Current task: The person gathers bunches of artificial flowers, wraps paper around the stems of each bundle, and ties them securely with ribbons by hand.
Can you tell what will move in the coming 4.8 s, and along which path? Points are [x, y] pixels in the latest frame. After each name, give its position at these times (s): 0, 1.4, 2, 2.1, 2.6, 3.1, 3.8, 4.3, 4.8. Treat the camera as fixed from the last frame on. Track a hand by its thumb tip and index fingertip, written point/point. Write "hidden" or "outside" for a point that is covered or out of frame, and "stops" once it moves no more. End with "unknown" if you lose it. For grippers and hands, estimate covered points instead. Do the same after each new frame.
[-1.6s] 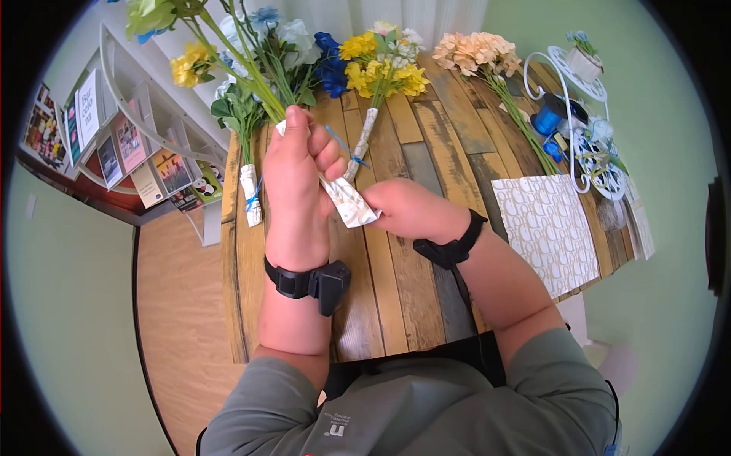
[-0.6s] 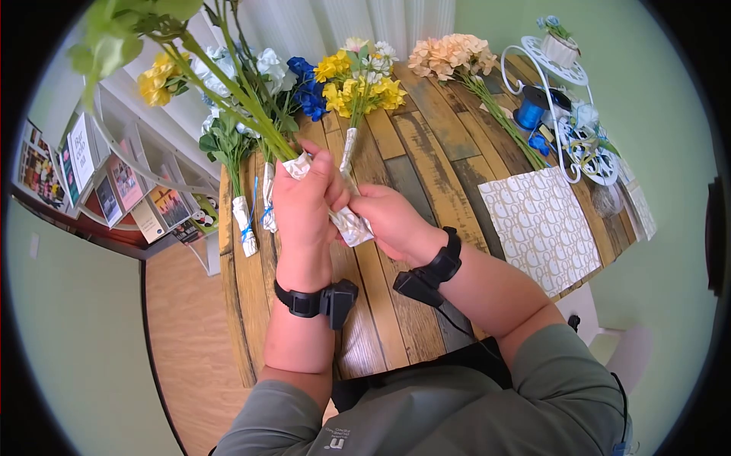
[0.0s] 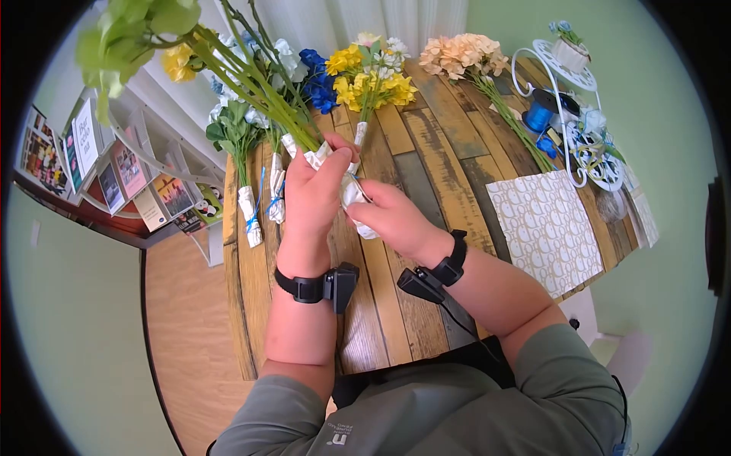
green and blue flower bouquet wrapped in paper: [260, 93] [307, 99] [349, 79] [357, 75] [362, 80] [370, 89] [402, 113] [400, 114] [373, 109]
thin blue ribbon strip: hidden hidden hidden hidden hidden hidden [573, 111] [609, 50] hidden
left hand: [345, 151]/[346, 148] [433, 184]/[433, 187] [411, 171]/[408, 177] [415, 172]/[415, 182] [404, 165]/[400, 189] [408, 168]/[406, 191] [427, 181]/[425, 202] [425, 180]/[423, 200] [427, 189]/[434, 183]
right hand: [350, 208]/[340, 206] [399, 214]/[420, 158] [384, 215]/[388, 191] [385, 213]/[387, 191] [383, 224]/[385, 211] [477, 274]/[474, 259] [577, 115]/[580, 130] [621, 52]/[622, 61] unknown

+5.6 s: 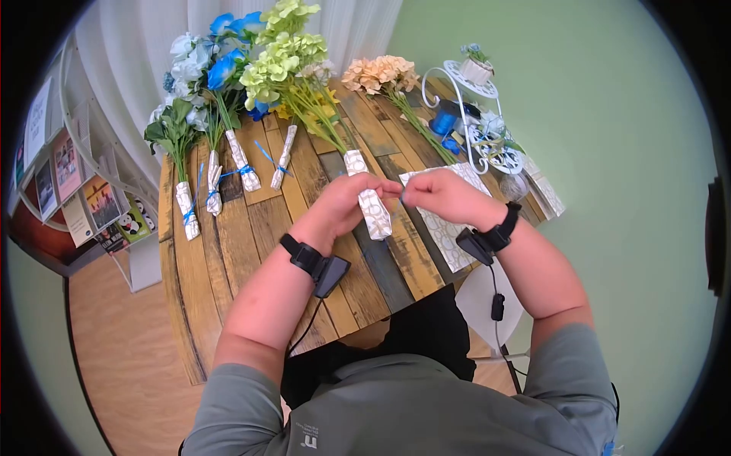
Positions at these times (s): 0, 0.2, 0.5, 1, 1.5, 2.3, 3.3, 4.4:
green and blue flower bouquet wrapped in paper: [320, 117] [323, 120] [325, 121] [334, 130] [322, 130] [321, 135] [316, 135] [306, 149]
thin blue ribbon strip: [401, 194] [398, 175] [404, 173] [392, 196] [392, 205] [395, 196] [371, 251] [410, 230]
left hand: [377, 182]/[380, 193] [378, 182]/[379, 196] [376, 182]/[372, 198] [380, 183]/[379, 198] [374, 182]/[375, 192] [376, 185]/[381, 196] [388, 177]/[389, 189] [415, 191]/[415, 199]
right hand: [406, 198]/[413, 204] [416, 162]/[418, 171] [438, 156]/[439, 168] [440, 188]/[433, 152] [405, 209]/[402, 214] [440, 177]/[432, 181] [356, 334]/[352, 333] [378, 284]/[364, 277]

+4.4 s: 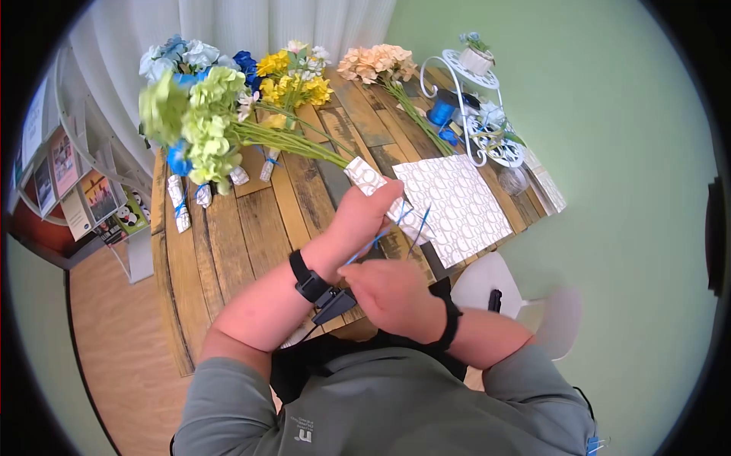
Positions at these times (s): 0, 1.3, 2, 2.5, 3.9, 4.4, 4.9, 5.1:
green and blue flower bouquet wrapped in paper: [288, 141] [314, 127] [301, 136] [353, 120] [342, 131] stops
thin blue ribbon strip: [393, 226] [412, 226] [402, 225] [392, 239] [332, 203] [342, 204] [338, 200] [337, 199]
pale blue and yellow flower bouquet tied with ribbon: [206, 108] [150, 191] hidden hidden hidden hidden hidden hidden
left hand: [400, 184]/[401, 193] [413, 196]/[411, 205] [405, 195]/[405, 201] [406, 219]/[397, 226] [325, 185]/[323, 181] [343, 201]/[335, 198] stops
right hand: [357, 282]/[342, 275] [443, 212]/[439, 220] [382, 258]/[375, 259] [411, 233]/[408, 240] [334, 195]/[332, 203] [337, 189]/[334, 195] [339, 181]/[331, 180] [340, 190]/[333, 187]

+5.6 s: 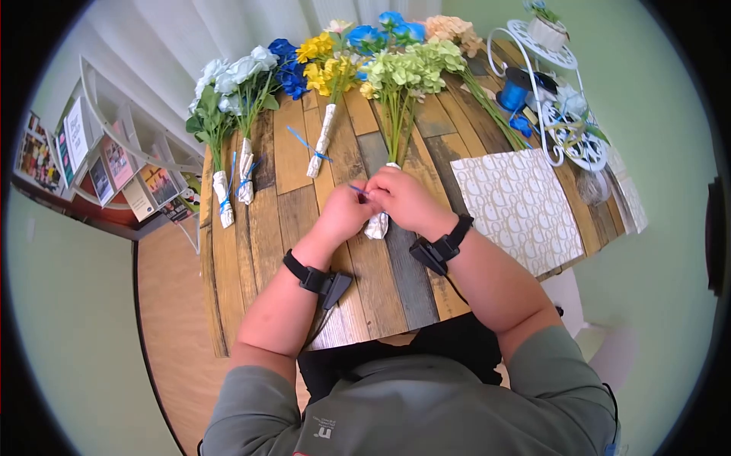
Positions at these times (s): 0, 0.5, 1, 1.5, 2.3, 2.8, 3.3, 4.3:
left hand: [383, 206]/[377, 204] [377, 197]/[368, 164] [352, 193]/[358, 156] [340, 169]/[346, 158] [366, 187]/[368, 190] [371, 197]/[369, 200] [369, 194]/[368, 198] [368, 189]/[367, 188]
right hand: [373, 194]/[373, 193] [372, 180]/[371, 186] [366, 192]/[367, 194] [363, 193]/[360, 198] [371, 180]/[367, 186] [368, 188]/[369, 195] stops

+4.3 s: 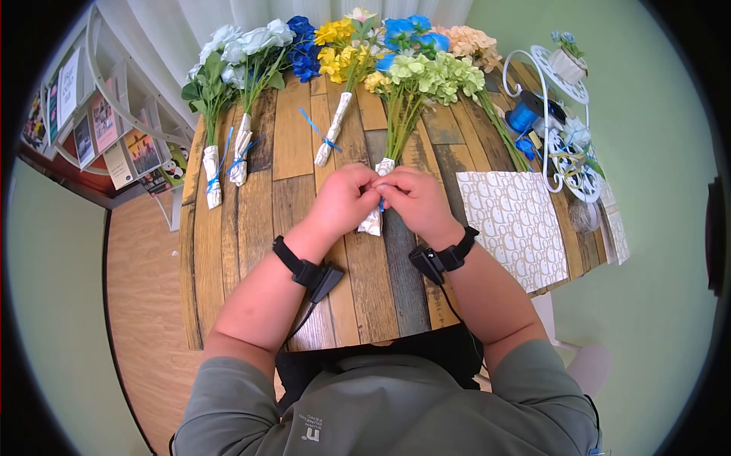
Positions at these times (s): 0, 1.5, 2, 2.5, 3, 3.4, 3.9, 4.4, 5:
left hand: [379, 189]/[377, 187] [381, 190]/[375, 188] [378, 198]/[375, 197] [365, 191]/[359, 191] [374, 196]/[381, 194] [387, 198]/[384, 199] [380, 194]/[376, 193] [378, 194]/[376, 195] [364, 192]/[361, 195]

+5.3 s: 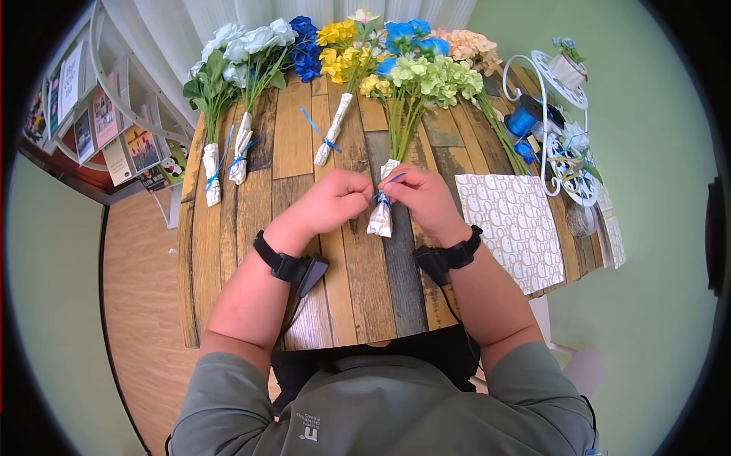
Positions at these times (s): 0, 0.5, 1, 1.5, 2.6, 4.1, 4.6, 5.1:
thin blue ribbon strip: [383, 196] [396, 187] [388, 196] [382, 200] stops
left hand: [366, 201]/[360, 208] [364, 188]/[362, 194] [365, 173]/[367, 182] [369, 182]/[367, 187] [381, 188]/[378, 184] [355, 178]/[362, 169] [377, 193]/[380, 191] [381, 195]/[381, 200]
right hand: [387, 187]/[382, 188] [407, 170]/[399, 169] [409, 173]/[402, 179] [393, 176]/[391, 185] [384, 185]/[383, 196] [380, 191]/[374, 192] [382, 191]/[379, 189] [386, 193]/[383, 188]

